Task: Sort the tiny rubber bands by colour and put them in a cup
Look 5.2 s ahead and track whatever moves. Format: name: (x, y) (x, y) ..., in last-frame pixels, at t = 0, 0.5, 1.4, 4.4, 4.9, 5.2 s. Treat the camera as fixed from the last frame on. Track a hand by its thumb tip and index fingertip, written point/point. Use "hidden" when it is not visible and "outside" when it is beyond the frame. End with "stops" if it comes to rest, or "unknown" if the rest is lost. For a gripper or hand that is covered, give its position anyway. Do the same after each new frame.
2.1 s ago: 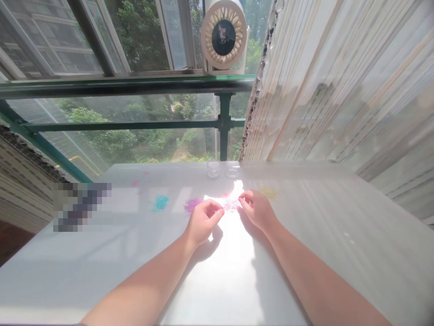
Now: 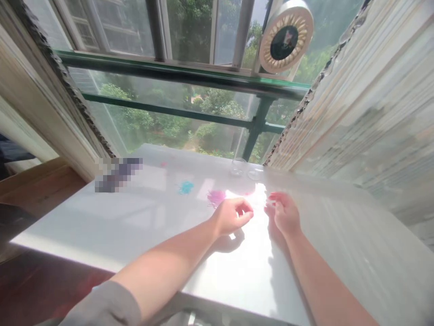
left hand: (251, 215)/(252, 215) (251, 214)/(250, 215) (218, 179)/(217, 179) (168, 174)/(171, 174) (167, 170)/(169, 171) (178, 166)/(177, 166)
right hand: (276, 202)/(271, 196) (266, 202)/(263, 194) (251, 204)/(252, 193) unknown

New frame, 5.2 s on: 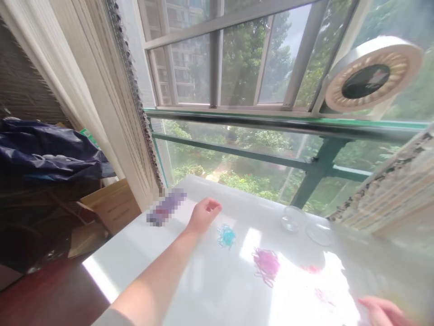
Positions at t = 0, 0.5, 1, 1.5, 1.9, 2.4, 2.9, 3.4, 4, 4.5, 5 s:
tiny pink rubber band: (220, 209) (304, 310) (303, 312) (304, 312) (303, 308) (305, 309) (305, 316) (302, 313) (305, 321) (304, 315) (301, 318)
left hand: (223, 207)/(221, 207) (309, 317)/(306, 314) (303, 309)/(301, 311) (302, 309)/(304, 315) (297, 305)/(298, 307) (295, 303)/(296, 309) (296, 308)/(298, 316) (293, 307)/(295, 314) (293, 310)/(294, 318) (290, 306)/(292, 313) (283, 304)/(289, 312)

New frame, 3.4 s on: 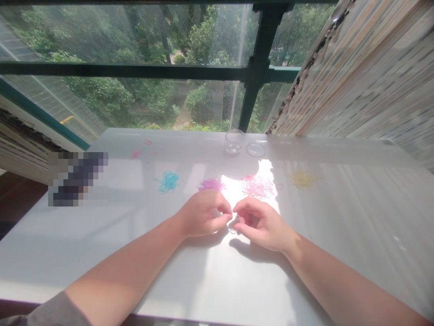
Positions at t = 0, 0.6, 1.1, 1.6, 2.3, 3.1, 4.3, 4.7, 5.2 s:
pile of pink rubber bands: (258, 187) (258, 187) (258, 187) (258, 187) (258, 187) (258, 187) (253, 188) (247, 184) (255, 182)
tiny pink rubber band: (233, 214) (235, 218) (234, 214) (233, 217) (264, 188) (264, 185) hidden hidden hidden
left hand: (226, 213)/(227, 217) (226, 215)/(227, 220) (224, 214)/(225, 218) (220, 215)/(223, 219) (217, 210)/(217, 215) (217, 209)/(217, 214) stops
right hand: (238, 224)/(237, 220) (243, 221)/(245, 225) (244, 219)/(246, 224) (245, 220)/(245, 225) (270, 189)/(267, 191) (274, 188)/(265, 186) (243, 202)/(250, 169) (243, 185)/(239, 184) (253, 182)/(248, 177)

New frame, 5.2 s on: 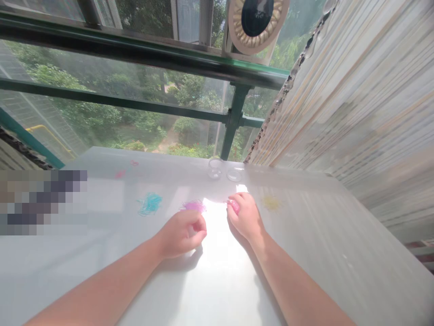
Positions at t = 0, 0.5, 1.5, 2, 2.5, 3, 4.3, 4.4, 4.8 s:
tiny pink rubber band: hidden hidden hidden hidden (115, 178) (117, 172) (217, 224) stops
left hand: (199, 232)/(201, 237) (200, 232)/(200, 237) (194, 218)/(194, 221) (122, 171)/(124, 167) (120, 176)/(117, 174) (122, 168)/(120, 166) (219, 228)/(217, 225) (218, 227)/(217, 225) (213, 227)/(216, 226)
right hand: (232, 206)/(228, 201) (237, 206)/(241, 188) (247, 204)/(241, 215) (226, 225)/(229, 238) (224, 226)/(228, 239) (221, 227)/(229, 239) (217, 225)/(219, 237) (217, 225)/(222, 239) (217, 227)/(217, 234)

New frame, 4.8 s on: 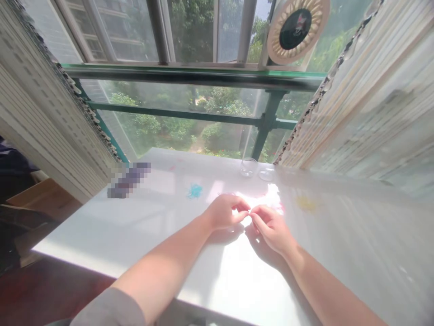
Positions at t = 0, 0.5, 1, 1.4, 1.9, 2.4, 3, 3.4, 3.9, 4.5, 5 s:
tiny pink rubber band: (250, 212) (250, 208) (251, 213) (251, 213) (249, 216) (251, 214) (250, 214) (263, 209) (281, 202) stops
left hand: (247, 214)/(250, 213) (246, 212)/(247, 211) (247, 216)/(248, 214) (246, 215)/(246, 217) (244, 216)/(245, 220) (244, 215)/(243, 218) (244, 215)/(244, 219) (243, 212)/(243, 215) (242, 208)/(240, 212) stops
right hand: (251, 213)/(251, 221) (253, 215)/(252, 212) (255, 215)/(254, 217) (257, 215)/(257, 218) (253, 217)/(253, 220) (258, 215)/(260, 215) (257, 217)/(256, 219) (264, 213)/(262, 216) (285, 204)/(280, 205) (285, 203)/(278, 200) (288, 208)/(279, 199)

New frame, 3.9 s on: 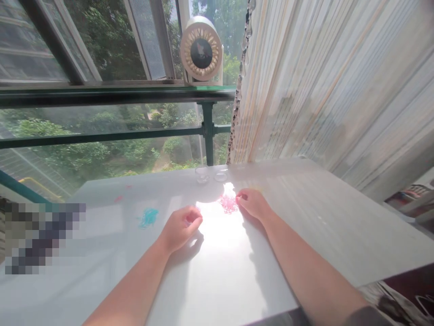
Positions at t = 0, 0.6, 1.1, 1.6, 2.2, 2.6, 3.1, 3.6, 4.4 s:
tiny pink rubber band: hidden hidden hidden hidden hidden hidden hidden (112, 204) (213, 206)
left hand: (200, 218)/(200, 222) (200, 218)/(200, 221) (199, 218)/(199, 221) (199, 218)/(199, 221) (199, 218)/(199, 220) (186, 210)/(188, 212) (119, 204)/(113, 200) (117, 202)/(112, 201) (212, 206)/(211, 213)
right hand: (240, 199)/(237, 200) (241, 197)/(235, 197) (243, 202)/(235, 195) (244, 200)/(237, 195) (248, 195)/(240, 192) (218, 233)/(210, 239) (209, 236)/(211, 245) (209, 235)/(210, 242) (214, 218)/(212, 214)

